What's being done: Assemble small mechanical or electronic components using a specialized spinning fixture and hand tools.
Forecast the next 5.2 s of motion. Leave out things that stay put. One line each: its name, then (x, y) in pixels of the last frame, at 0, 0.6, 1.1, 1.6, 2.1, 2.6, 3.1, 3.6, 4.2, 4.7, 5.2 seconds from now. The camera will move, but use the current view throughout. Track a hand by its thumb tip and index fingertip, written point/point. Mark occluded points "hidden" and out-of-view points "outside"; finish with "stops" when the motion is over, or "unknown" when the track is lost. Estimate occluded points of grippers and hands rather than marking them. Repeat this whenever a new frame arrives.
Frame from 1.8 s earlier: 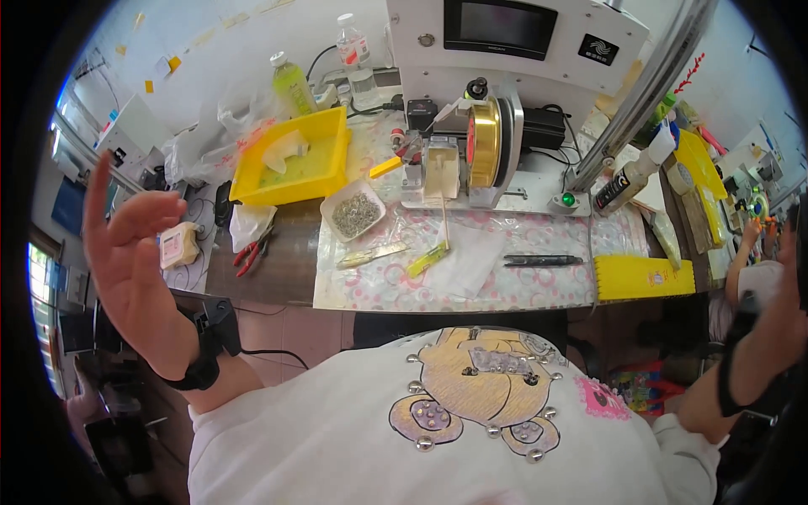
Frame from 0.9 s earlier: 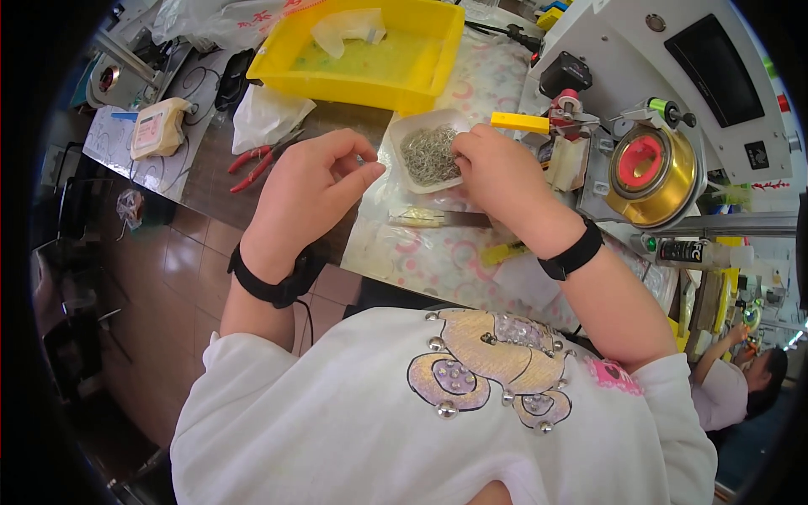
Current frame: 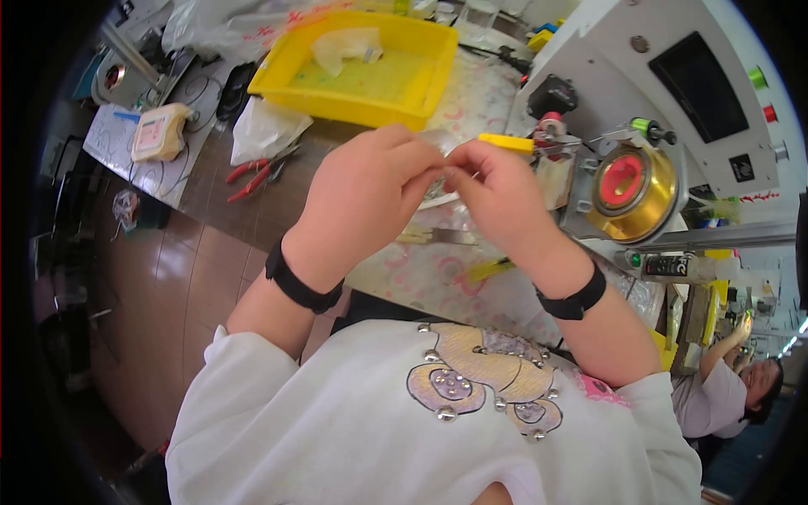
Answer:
small metal fishing hook: (446, 165) (520, 166) (561, 140) hidden hidden hidden hidden hidden hidden hidden hidden
left hand: (428, 173)/(431, 154) (506, 127)/(504, 118) (558, 126)/(553, 118) (546, 136)/(560, 123) (551, 125)/(557, 120) (552, 139)/(569, 124) (450, 35)/(462, 44) (503, 58)/(521, 85) (472, 70)/(497, 96) (536, 80)/(552, 125) (537, 78)/(558, 119)
right hand: (454, 172)/(453, 167) (526, 173)/(515, 177) (567, 146)/(556, 146) (546, 130)/(544, 138) (491, 86)/(489, 83) (492, 85)/(493, 83) (482, 77)/(482, 70) (502, 81)/(505, 76) (487, 104)/(487, 101) (582, 146)/(570, 151) (576, 140)/(578, 141)

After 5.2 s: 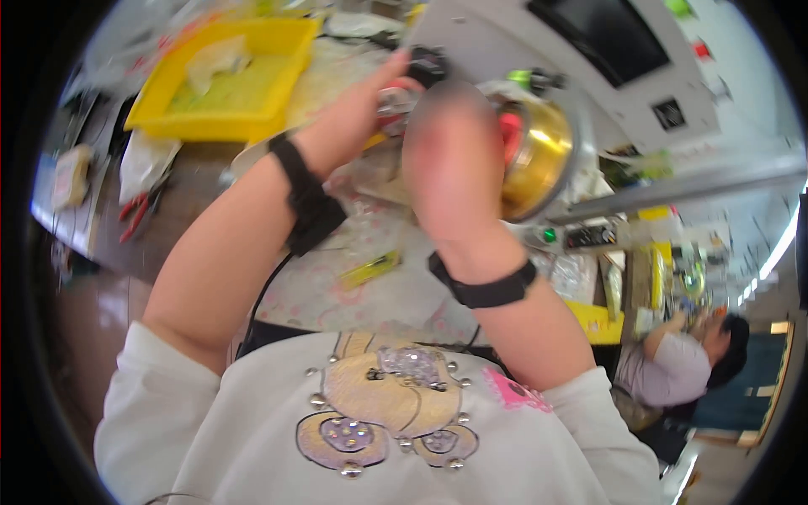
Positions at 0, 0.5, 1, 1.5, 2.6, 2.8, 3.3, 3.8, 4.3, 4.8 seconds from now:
strand of clear fishing line: hidden hidden hidden hidden (798, 254) (793, 252) (795, 250) (795, 257) (784, 257) (753, 318)
left hand: (393, 55)/(425, 95) (376, 65)/(396, 111) (378, 21)/(389, 59) outside (794, 245)/(781, 253) (794, 253)/(778, 264) (799, 239)/(785, 256) (802, 259)/(784, 271) (795, 203)/(780, 202) (770, 327)/(762, 331)
right hand: (435, 111)/(438, 113) (607, 284)/(618, 277) (743, 255)/(747, 244) (777, 155)/(771, 160) unknown

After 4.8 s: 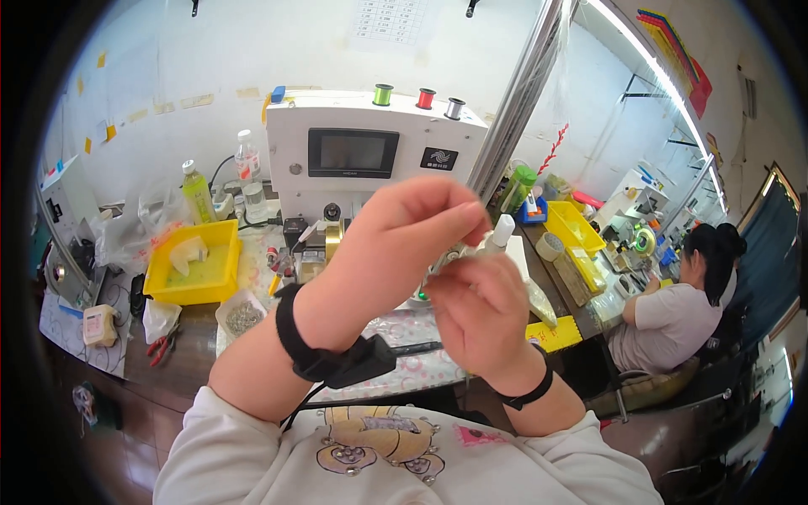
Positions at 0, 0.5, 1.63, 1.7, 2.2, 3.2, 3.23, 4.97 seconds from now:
strand of clear fishing line: (473, 227) hidden (376, 383) (376, 378) (383, 325) (379, 334) (377, 334) (365, 306)
bundle of clear fishing lines: (543, 88) (590, 55) hidden hidden hidden hidden hidden hidden
left hand: (476, 216)/(479, 226) outside (156, 403)/(167, 403) (142, 371)/(157, 380) (170, 258)/(183, 264) (146, 263)/(152, 268) (145, 263)/(152, 267) (127, 249)/(125, 259)
right hand: (446, 290)/(442, 283) (491, 241)/(524, 215) (528, 348)/(530, 352) (531, 353)/(533, 355) (566, 318)/(558, 322) (563, 312)/(554, 319) (560, 310)/(552, 318) (484, 307)/(486, 304)

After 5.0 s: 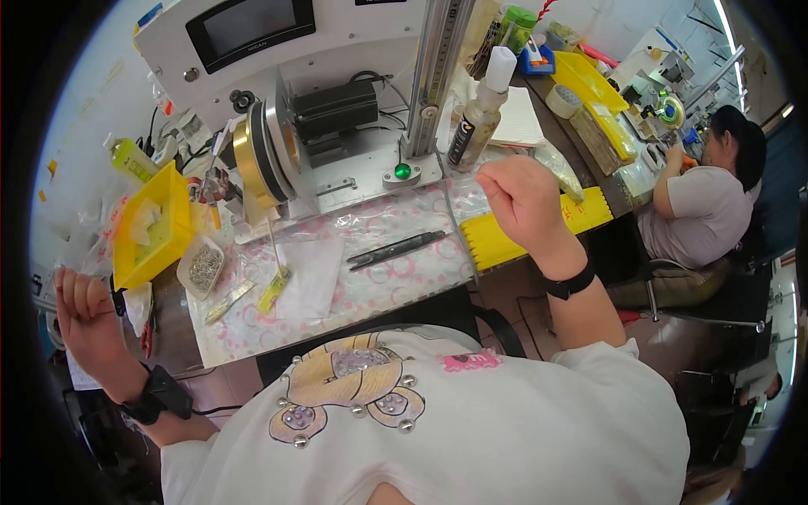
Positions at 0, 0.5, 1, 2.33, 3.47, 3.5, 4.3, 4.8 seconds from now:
strand of clear fishing line: (290, 222) hidden hidden (173, 331) (334, 296) (333, 296) (349, 240) (394, 160)
right hand: (483, 182)/(485, 179) (584, 97)/(586, 91) (580, 28)/(586, 25) (357, 278)/(351, 274) (360, 304)/(328, 278) (357, 304)/(325, 277) (434, 203)/(436, 194) (623, 86)/(621, 92)

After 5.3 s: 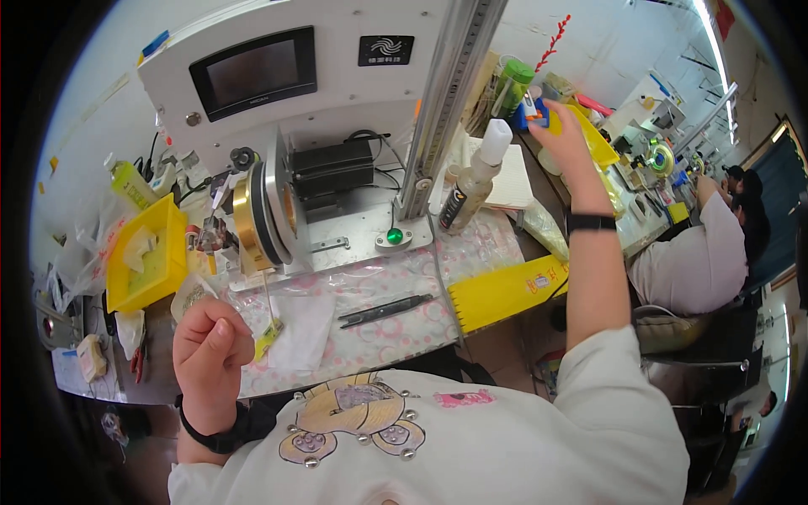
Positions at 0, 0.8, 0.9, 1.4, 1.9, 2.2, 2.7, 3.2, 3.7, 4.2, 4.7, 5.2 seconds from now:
strand of clear fishing line: (259, 321) (322, 358) (316, 363) (310, 390) (338, 360) (317, 341) (303, 307) (299, 260) (261, 247) (270, 218) (236, 232) (262, 241)
left hand: (220, 318)/(234, 331) (191, 381)/(192, 381) (158, 379)/(160, 382) (82, 362)/(89, 361) (315, 377)/(314, 374) (285, 355)/(282, 349) (242, 327)/(244, 327) (215, 302)/(220, 307) (238, 269)/(238, 256) (248, 235)/(251, 233) (204, 251)/(208, 255) (241, 254)/(247, 258)
right hand: (537, 126)/(550, 107) (506, 303)/(507, 300) (553, 290)/(552, 287) (662, 253)/(654, 251) (355, 419)/(330, 314) (338, 336)/(338, 323) (373, 296)/(374, 296) (401, 189)/(401, 197) (331, 202)/(333, 210) (318, 215)/(314, 204) (314, 211)/(308, 205) (311, 212)/(306, 209)

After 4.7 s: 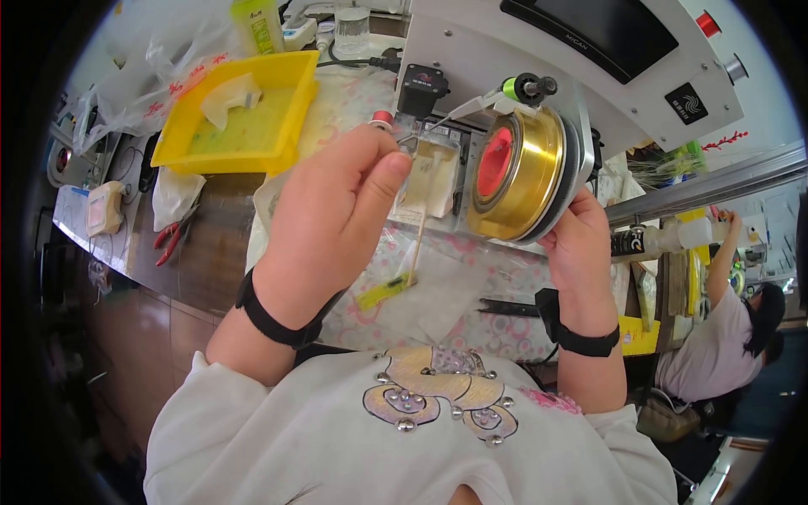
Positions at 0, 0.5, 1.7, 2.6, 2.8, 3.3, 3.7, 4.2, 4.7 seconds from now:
strand of clear fishing line: (442, 159) (465, 187) (422, 138) (497, 188) (549, 195) (554, 191) (541, 192) (625, 288) hidden
left hand: (398, 165)/(392, 169) (444, 193)/(442, 199) (351, 122)/(344, 138) (331, 120)/(345, 125) (327, 115)/(338, 119) (312, 111)/(327, 113) (315, 111)/(330, 115) (320, 108)/(334, 108) (322, 93)/(333, 101)
right hand: (541, 190)/(531, 177) (535, 188)/(525, 178) (537, 198)/(528, 186) (585, 235)/(584, 235) (646, 237)/(644, 237) (636, 224)/(640, 228) (614, 228)/(609, 232) (612, 355)/(610, 357) (598, 401)/(601, 399)

